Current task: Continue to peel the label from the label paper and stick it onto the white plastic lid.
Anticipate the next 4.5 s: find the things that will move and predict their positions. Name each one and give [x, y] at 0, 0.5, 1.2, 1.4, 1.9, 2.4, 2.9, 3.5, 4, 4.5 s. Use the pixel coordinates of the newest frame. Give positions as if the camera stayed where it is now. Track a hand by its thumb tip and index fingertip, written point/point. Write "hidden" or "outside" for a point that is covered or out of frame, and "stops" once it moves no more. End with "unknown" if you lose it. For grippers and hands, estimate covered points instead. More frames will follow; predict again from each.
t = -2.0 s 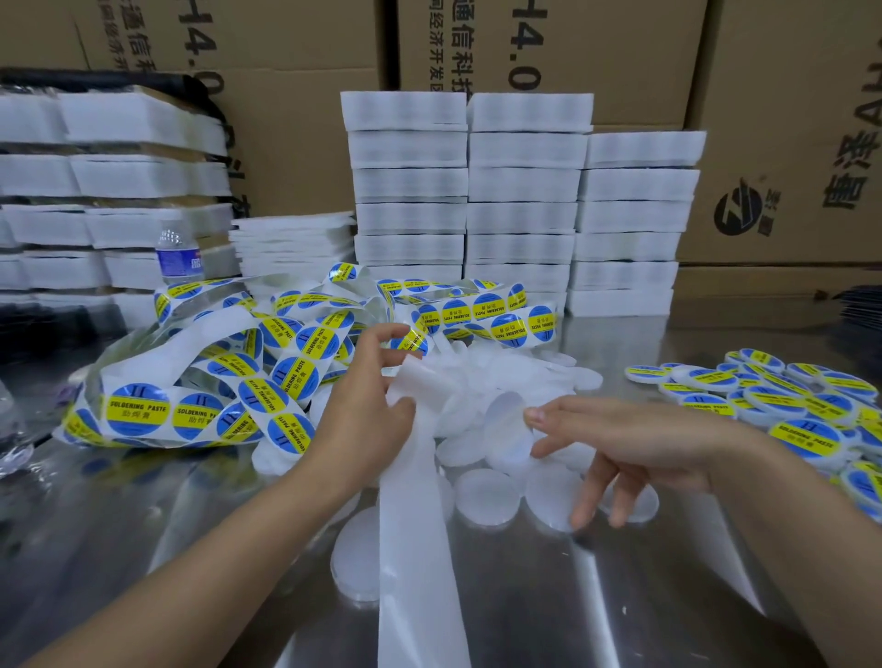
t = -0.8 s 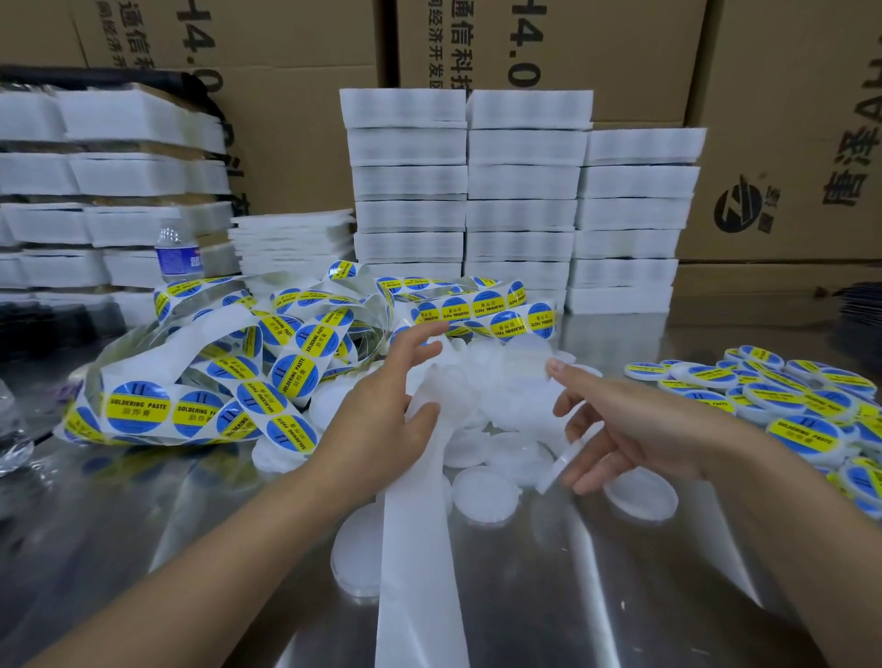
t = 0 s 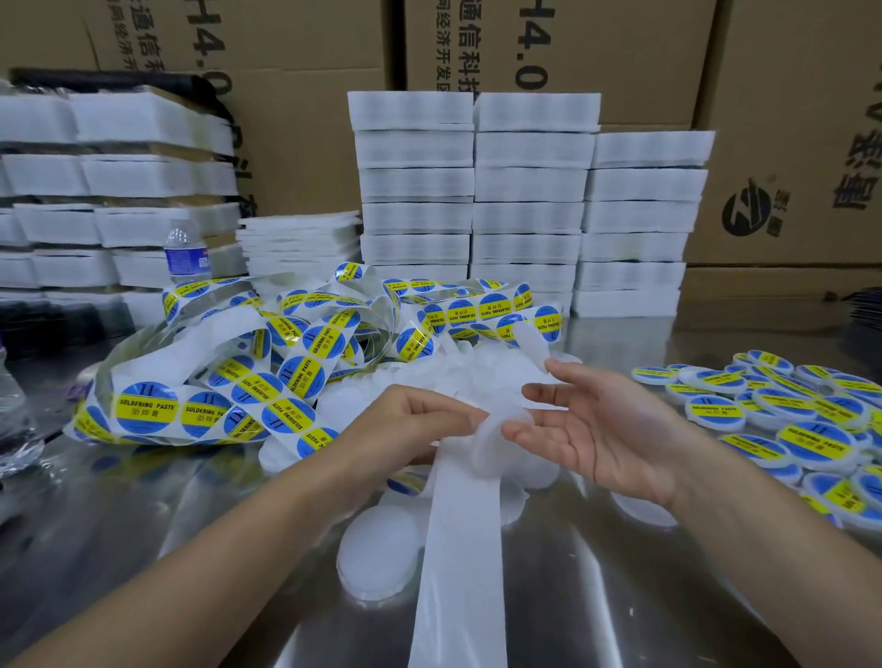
long label backing strip: [462, 510] [464, 501] [468, 495] [468, 495] [465, 493] [463, 492] [487, 511] [485, 514] [486, 510] [473, 505]
round white plastic lid: [500, 441] [487, 408] [489, 407] [488, 407] [487, 404] [483, 394] [507, 416] [508, 424] [514, 422] [506, 411]
round blue and yellow label: [532, 344] [536, 340] [499, 387] [497, 391] [491, 403] [484, 392] [510, 413] [509, 424] [515, 422] [508, 411]
left hand: [481, 426]/[499, 424] [495, 429]/[483, 443] [484, 425]/[487, 428] [485, 423]/[489, 427] [484, 425]/[486, 427] [471, 413]/[481, 420] [513, 455]/[502, 455] [511, 456]/[487, 471] [515, 452]/[482, 476] [501, 426]/[496, 449]
right hand: [534, 362]/[519, 393] [551, 344]/[544, 355] [521, 379]/[520, 381] [518, 385]/[517, 382] [509, 398]/[508, 395] [538, 353]/[521, 370] [482, 416]/[496, 416] [501, 385]/[512, 425] [515, 372]/[518, 425] [482, 453]/[480, 360]

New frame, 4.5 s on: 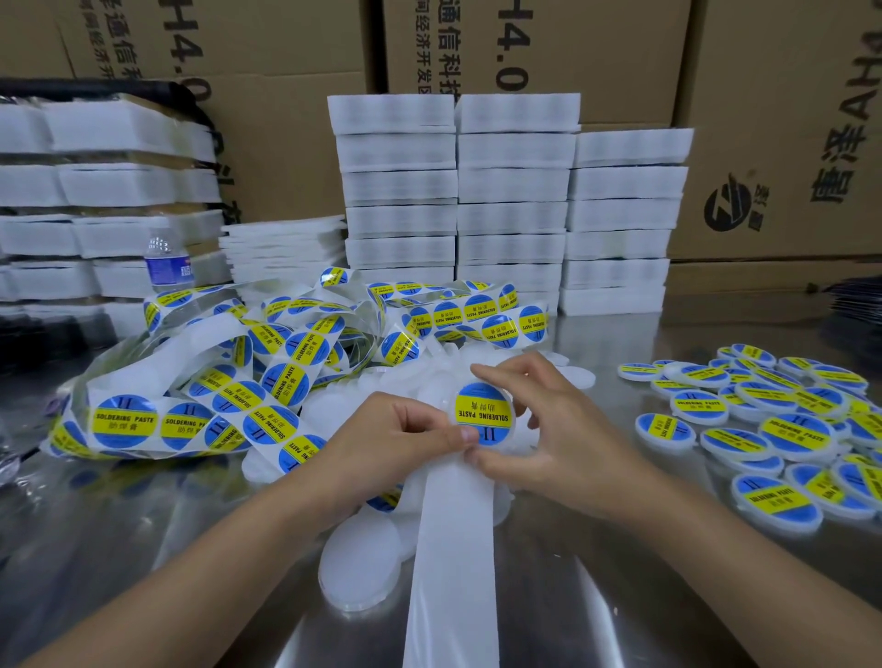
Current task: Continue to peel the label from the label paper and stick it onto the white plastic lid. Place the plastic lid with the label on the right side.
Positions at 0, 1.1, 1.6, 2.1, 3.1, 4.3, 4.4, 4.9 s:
long label backing strip: [456, 510] [429, 500] [438, 499] [549, 476] [487, 498] [442, 501] [435, 501] [419, 495]
round white plastic lid: [484, 415] hidden [696, 415] stops
round blue and yellow label: [484, 415] hidden [696, 414] stops
round blue and yellow label: hidden hidden hidden hidden [465, 442] [497, 414] [485, 424] [440, 442]
round blue and yellow label: hidden hidden hidden hidden [438, 385] [420, 408] [416, 413] [400, 400]
left hand: [483, 429]/[478, 452] [410, 443]/[471, 462] [440, 458]/[485, 473] [446, 422]/[466, 444] [444, 403]/[457, 392] [406, 413]/[461, 373] [404, 415]/[461, 376] [389, 374]/[422, 366]
right hand: [465, 457]/[461, 362] [653, 389]/[667, 361] [470, 400]/[470, 447] [506, 396]/[503, 401] [466, 437]/[453, 412] [517, 408]/[513, 419] [504, 419]/[501, 429] [492, 518]/[438, 446]

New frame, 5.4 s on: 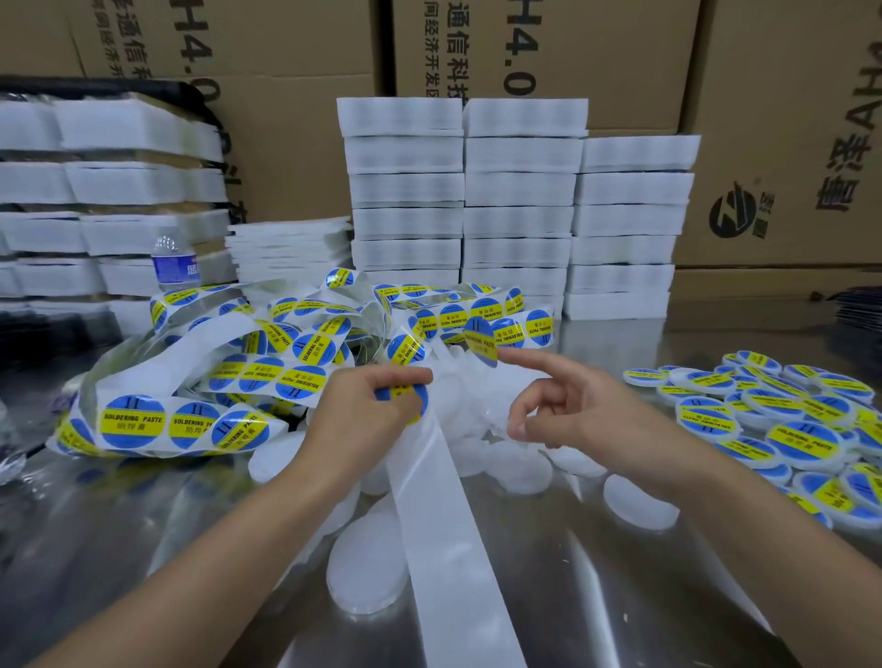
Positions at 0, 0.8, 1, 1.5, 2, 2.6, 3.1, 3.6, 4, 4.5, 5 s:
long label backing strip: [427, 496] [493, 509] [490, 503] [489, 501] [487, 500] [486, 504] [488, 502] [507, 513] [518, 517] [478, 490] [400, 490]
round white plastic lid: [507, 416] [490, 419] [480, 401] [484, 402] [486, 401] [488, 407] [491, 404] [504, 419] [513, 430] [544, 383] [673, 401]
round blue and yellow label: [481, 340] [508, 324] [507, 365] [492, 391] [487, 397] [490, 407] [492, 402] [504, 417] [514, 430] [544, 381] [592, 389]
round blue and yellow label: [407, 399] [461, 447] [453, 433] [451, 429] [450, 429] [445, 431] [445, 430] [456, 423] [465, 427] [460, 425] [386, 393]
left hand: [411, 395]/[437, 373] [490, 426]/[480, 451] [477, 412]/[474, 440] [481, 413]/[474, 437] [480, 415]/[475, 436] [475, 423]/[469, 443] [479, 422]/[465, 446] [510, 461]/[499, 464] [521, 464]/[504, 482] [476, 385]/[497, 405] [379, 346]/[328, 322]
right hand: [504, 431]/[488, 354] [543, 349]/[521, 341] [569, 323]/[531, 370] [545, 338]/[515, 392] [544, 342]/[508, 392] [519, 367]/[511, 399] [515, 359]/[517, 396] [474, 430]/[493, 433] [494, 407]/[541, 434] [551, 331]/[527, 387] [670, 372]/[668, 365]

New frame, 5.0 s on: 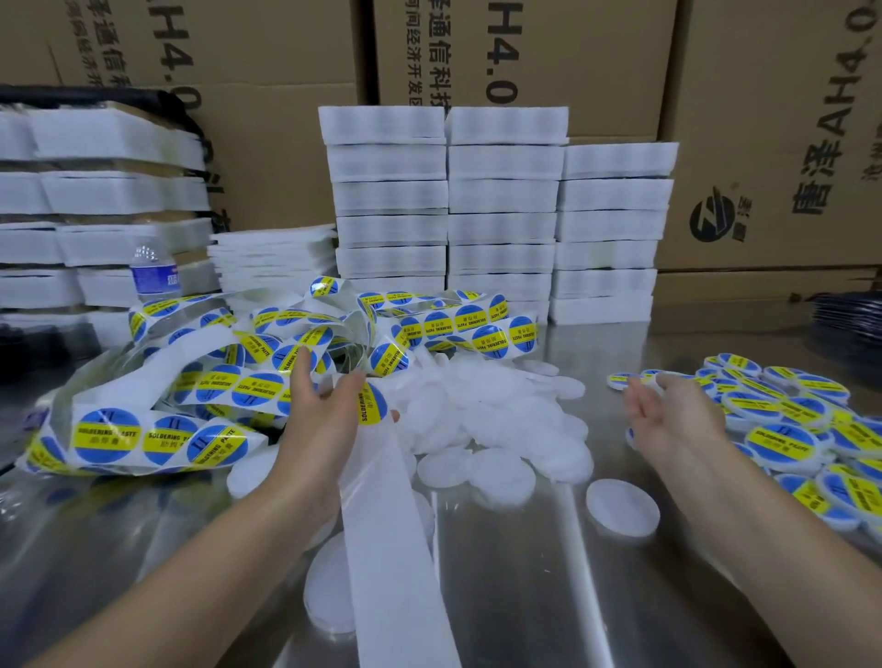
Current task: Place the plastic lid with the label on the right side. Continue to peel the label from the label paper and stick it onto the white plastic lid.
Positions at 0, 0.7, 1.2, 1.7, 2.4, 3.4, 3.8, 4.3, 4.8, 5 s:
long label backing strip: [382, 503] [439, 510] [462, 518] [462, 522] [457, 520] [408, 541] [407, 529] [426, 523] [431, 516] [431, 513]
round white plastic lid: [653, 406] [635, 410] stops
round blue and yellow label: [570, 398] [635, 408] stops
round white plastic lid: [503, 478] [503, 478] [503, 478] [503, 478] [503, 478] [497, 477] [491, 432] [487, 420] [451, 410] [452, 407]
round blue and yellow label: [367, 404] [448, 444] [446, 460] [451, 470] [476, 483] [468, 405] [466, 383] [505, 332] [485, 328] [458, 356]
round blue and yellow label: hidden hidden hidden hidden [404, 437] [397, 584] [407, 567] [432, 555] [440, 542] [440, 540]
left hand: [359, 357]/[307, 333] [429, 398]/[446, 371] [427, 413]/[456, 386] [434, 427]/[468, 424] [333, 402]/[313, 356] [419, 476]/[479, 449] [413, 456]/[465, 432] [438, 423]/[460, 433] stops
right hand: [651, 377]/[649, 369] [458, 431]/[453, 391] [450, 460]/[434, 429] [455, 456]/[450, 449] [509, 352]/[505, 471] [478, 482]/[472, 391] [473, 440]/[473, 375] [492, 410]/[489, 350] [483, 422]/[477, 344] [503, 394]/[473, 381]

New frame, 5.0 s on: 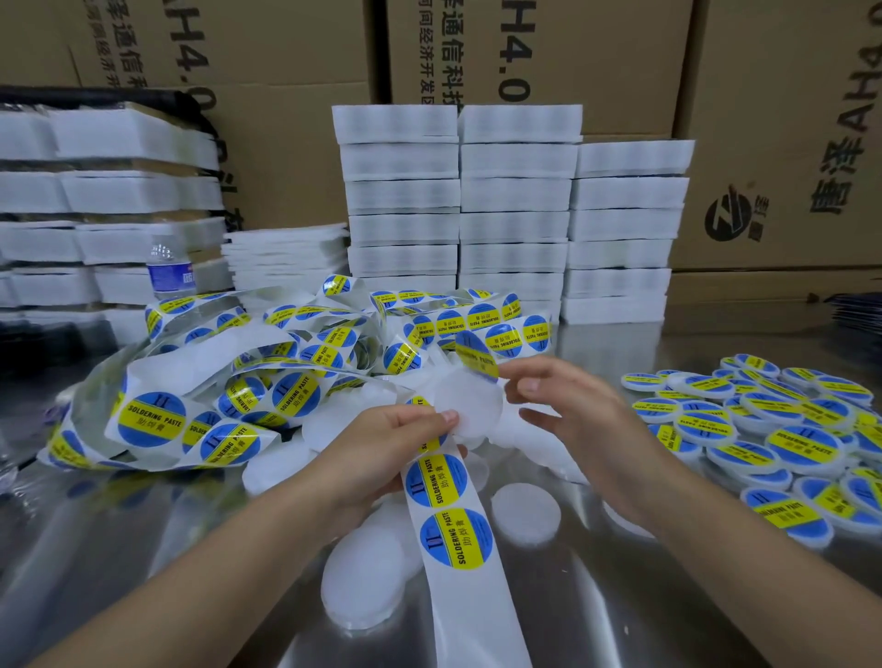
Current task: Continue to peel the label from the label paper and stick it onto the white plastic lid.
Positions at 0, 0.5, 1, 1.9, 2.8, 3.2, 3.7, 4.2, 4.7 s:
long label backing strip: [446, 511] [444, 506] [443, 505] [441, 498] [488, 534] [500, 543] [496, 546] [478, 527] [472, 520]
round white plastic lid: [467, 405] [472, 399] [470, 398] [462, 393] [499, 423] [508, 433] [506, 443] [498, 424] [523, 400]
round blue and yellow label: [475, 354] [478, 391] [473, 392] [464, 390] [505, 419] [513, 430] [509, 443] [503, 422] [524, 398]
round blue and yellow label: [456, 539] [454, 538] [451, 537] [450, 525] [503, 569] [521, 577] [515, 580] [492, 558] [483, 552]
left hand: [458, 416]/[471, 433] [456, 407]/[470, 427] [456, 406]/[470, 425] [447, 400]/[468, 412] [500, 462]/[500, 471] [512, 482]/[507, 490] [508, 480]/[502, 492] [495, 451]/[486, 470] [503, 447]/[499, 420]
right hand: [521, 392]/[491, 379] [517, 374]/[497, 397] [516, 375]/[493, 396] [519, 372]/[487, 392] [473, 412]/[465, 406] [469, 431]/[494, 428] [493, 397]/[514, 438] [499, 394]/[480, 364] [495, 434]/[504, 351]

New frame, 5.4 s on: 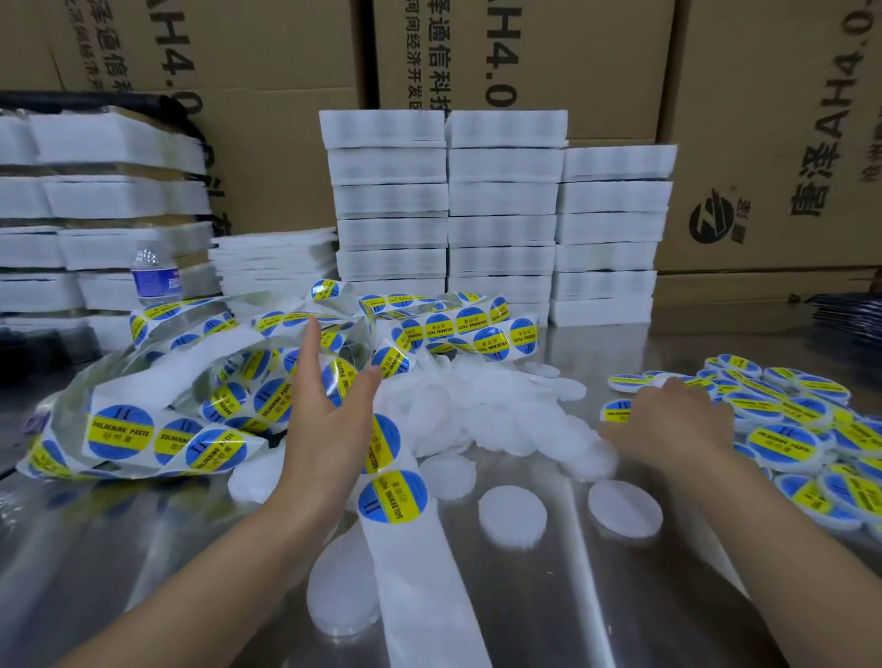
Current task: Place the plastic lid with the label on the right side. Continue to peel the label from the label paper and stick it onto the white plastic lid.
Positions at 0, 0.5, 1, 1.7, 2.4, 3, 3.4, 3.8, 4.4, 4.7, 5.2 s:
long label backing strip: [394, 503] [428, 490] [456, 492] [471, 482] [443, 502] [448, 502] [449, 505] [446, 504] [415, 508] [410, 505] [445, 512]
round blue and yellow label: [609, 415] [648, 420] stops
round blue and yellow label: [393, 497] [416, 483] [438, 486] [461, 477] [436, 490] [441, 481] [442, 488] [457, 455] [471, 382] [482, 385] [465, 380]
round white plastic lid: hidden hidden hidden hidden hidden hidden hidden [500, 486] [500, 486] [496, 488] [470, 435]
left hand: [370, 361]/[314, 307] [357, 374]/[320, 369] [378, 382]/[328, 352] [411, 407]/[356, 360] [401, 411]/[339, 352] [404, 424]/[346, 355] [408, 424]/[351, 354] [364, 367]/[319, 352] [388, 417]/[397, 355] [412, 437]/[437, 368] [454, 454]/[465, 432]
right hand: [600, 415]/[637, 403] [642, 416]/[661, 390] [487, 448]/[513, 427] [461, 448]/[446, 428] [449, 481]/[431, 450] [450, 461]/[439, 444] [450, 466]/[440, 461] [482, 452]/[482, 457] [467, 506]/[458, 391] [468, 506]/[465, 389] [466, 404]/[473, 367]

